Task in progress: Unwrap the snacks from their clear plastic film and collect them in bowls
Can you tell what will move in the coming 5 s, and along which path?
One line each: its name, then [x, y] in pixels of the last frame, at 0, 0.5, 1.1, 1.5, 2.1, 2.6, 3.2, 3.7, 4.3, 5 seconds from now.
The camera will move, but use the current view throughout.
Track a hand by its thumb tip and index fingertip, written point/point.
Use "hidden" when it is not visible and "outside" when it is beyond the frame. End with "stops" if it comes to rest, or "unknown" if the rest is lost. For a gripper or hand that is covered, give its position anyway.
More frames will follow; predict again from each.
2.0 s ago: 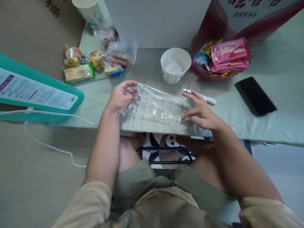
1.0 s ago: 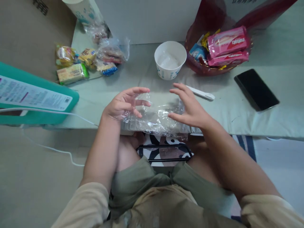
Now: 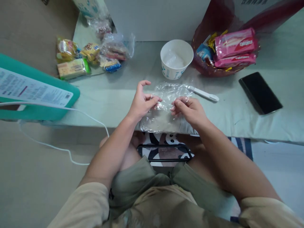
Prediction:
clear plastic film: [166, 106] [173, 100] [162, 121] [167, 102] [171, 108] [169, 104] [164, 55] [169, 56] [174, 56] [174, 56]
clear plastic film: [118, 46] [118, 46] [118, 46] [118, 46] [118, 46] [118, 46] [118, 46] [118, 46] [120, 41] [147, 71]
pinkish-brown snack packets: [115, 51] [115, 51] [115, 51] [115, 51] [115, 51] [115, 51] [115, 51] [115, 51] [117, 49] [145, 76]
left hand: [161, 99]/[152, 86] [158, 108]/[163, 97] [157, 100]/[154, 106] [162, 99]/[160, 96] [160, 104]/[154, 104] [172, 106]/[169, 94] [161, 66]/[163, 66] [177, 57]/[180, 54] [121, 63]/[118, 49] unknown
right hand: [170, 99]/[173, 105] [185, 108]/[197, 85] [177, 112]/[179, 113] [176, 103]/[180, 104] [186, 101]/[183, 101] [173, 104]/[174, 105] [185, 93]/[177, 96] [186, 88]/[180, 93] [174, 92]/[171, 98] [175, 94]/[173, 95]

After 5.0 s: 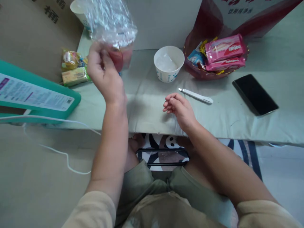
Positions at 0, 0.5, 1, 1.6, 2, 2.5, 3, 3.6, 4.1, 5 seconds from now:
clear plastic film: [142, 78] [164, 103] [163, 109] [162, 104] [163, 104] [164, 106] [158, 94] [148, 89] [163, 100] [163, 100]
pinkish-brown snack packets: [141, 82] [164, 105] [163, 109] [162, 105] [163, 105] [164, 106] [157, 94] [148, 90] [162, 100] [160, 100]
white utility knife: [197, 96] [197, 96] [197, 96] [193, 95] [197, 92] [174, 101] [180, 97] [179, 101] [190, 100] [190, 100]
right hand: [166, 98]/[166, 99] [160, 110]/[162, 111] [159, 109]/[161, 100] [183, 98]/[181, 90] [192, 98]/[192, 96] [170, 110]/[173, 105] [174, 98]/[172, 108] [176, 105]/[179, 111] [176, 105]/[177, 91] [194, 84]/[192, 80]

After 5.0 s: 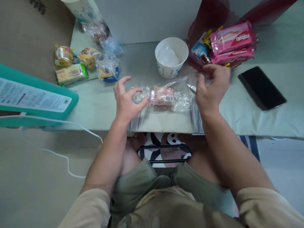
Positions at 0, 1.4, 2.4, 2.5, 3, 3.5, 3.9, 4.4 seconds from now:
clear plastic film: [165, 96] [153, 109] [168, 99] [168, 97] [161, 104] [178, 103] [174, 102] [170, 105]
pinkish-brown snack packets: [162, 97] [162, 100] [203, 27] stops
left hand: [145, 97]/[140, 91] [145, 101]/[143, 103] [143, 91]/[140, 94] [142, 91]/[140, 93] [122, 97]/[119, 89] [147, 114]/[149, 117] [142, 87]/[141, 95] [140, 91]/[135, 84]
right hand: [199, 78]/[197, 73] [162, 109]/[157, 91] [223, 12]/[235, 2] [216, 29]/[221, 19] [179, 136]/[173, 131] [206, 101]/[205, 106] [207, 108]/[216, 100] [170, 127]/[170, 118]

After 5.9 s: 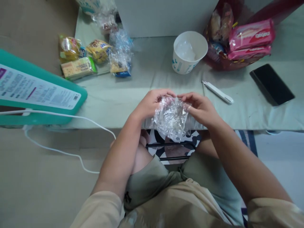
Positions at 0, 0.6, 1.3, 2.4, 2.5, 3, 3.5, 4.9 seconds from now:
clear plastic film: [171, 117] [191, 114] [181, 110] [183, 112] [184, 112] [189, 95] [188, 96] [188, 48]
left hand: [174, 99]/[176, 99] [177, 100]/[182, 97] [170, 87]/[174, 90] [171, 91]/[169, 96] [171, 89]/[167, 99] [170, 87]/[165, 83] [188, 91]/[179, 94] unknown
right hand: [181, 105]/[182, 101] [194, 101]/[199, 101] [198, 102]/[197, 104] [197, 108]/[201, 105] [201, 109]/[201, 108] [194, 101]/[199, 102] [188, 99]/[194, 89] [124, 75]/[112, 70]

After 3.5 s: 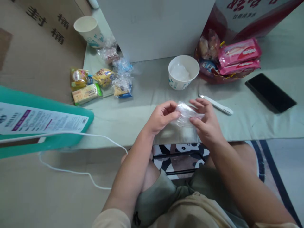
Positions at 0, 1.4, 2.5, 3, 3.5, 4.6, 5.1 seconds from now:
clear plastic film: [187, 113] [182, 69] stops
clear plastic film: [123, 85] [117, 86] [185, 116] [186, 119] [186, 110] [172, 105] [171, 103]
yellow and blue snack packets: [123, 91] [119, 89] [183, 115] [185, 119] [185, 109] [170, 105] [171, 107]
white utility knife: [217, 105] hidden [214, 102] [203, 111] [212, 114] [220, 108] [223, 109]
right hand: [186, 118]/[192, 107] [127, 96]/[116, 93] [214, 110]/[217, 103] [188, 121]/[193, 121] [194, 117]/[202, 122] [215, 114]/[218, 106] [181, 114]/[169, 106]

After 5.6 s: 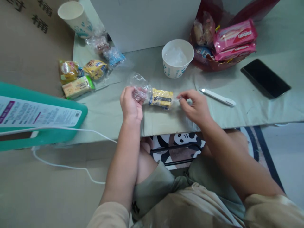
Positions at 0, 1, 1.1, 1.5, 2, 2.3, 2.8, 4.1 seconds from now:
clear plastic film: [150, 93] [160, 103] [161, 108] [165, 114] [166, 113] [167, 110] [174, 106] [172, 106]
yellow and blue snack packets: [161, 98] [177, 104] [178, 108] [180, 110] [174, 108] [181, 98] [245, 54] [204, 54]
left hand: [135, 85]/[133, 90] [140, 84]/[137, 94] [139, 83]/[136, 94] [163, 113]/[160, 99] [157, 95]/[155, 99] [151, 93]/[150, 97] [150, 93]/[151, 96] [158, 96]/[153, 90]
right hand: [182, 100]/[177, 100] [184, 122]/[185, 127] [182, 127]/[184, 130] [184, 121]/[177, 109] [176, 114]/[170, 103] [185, 101]/[181, 96] [244, 57]/[239, 48] [187, 91]/[182, 84]

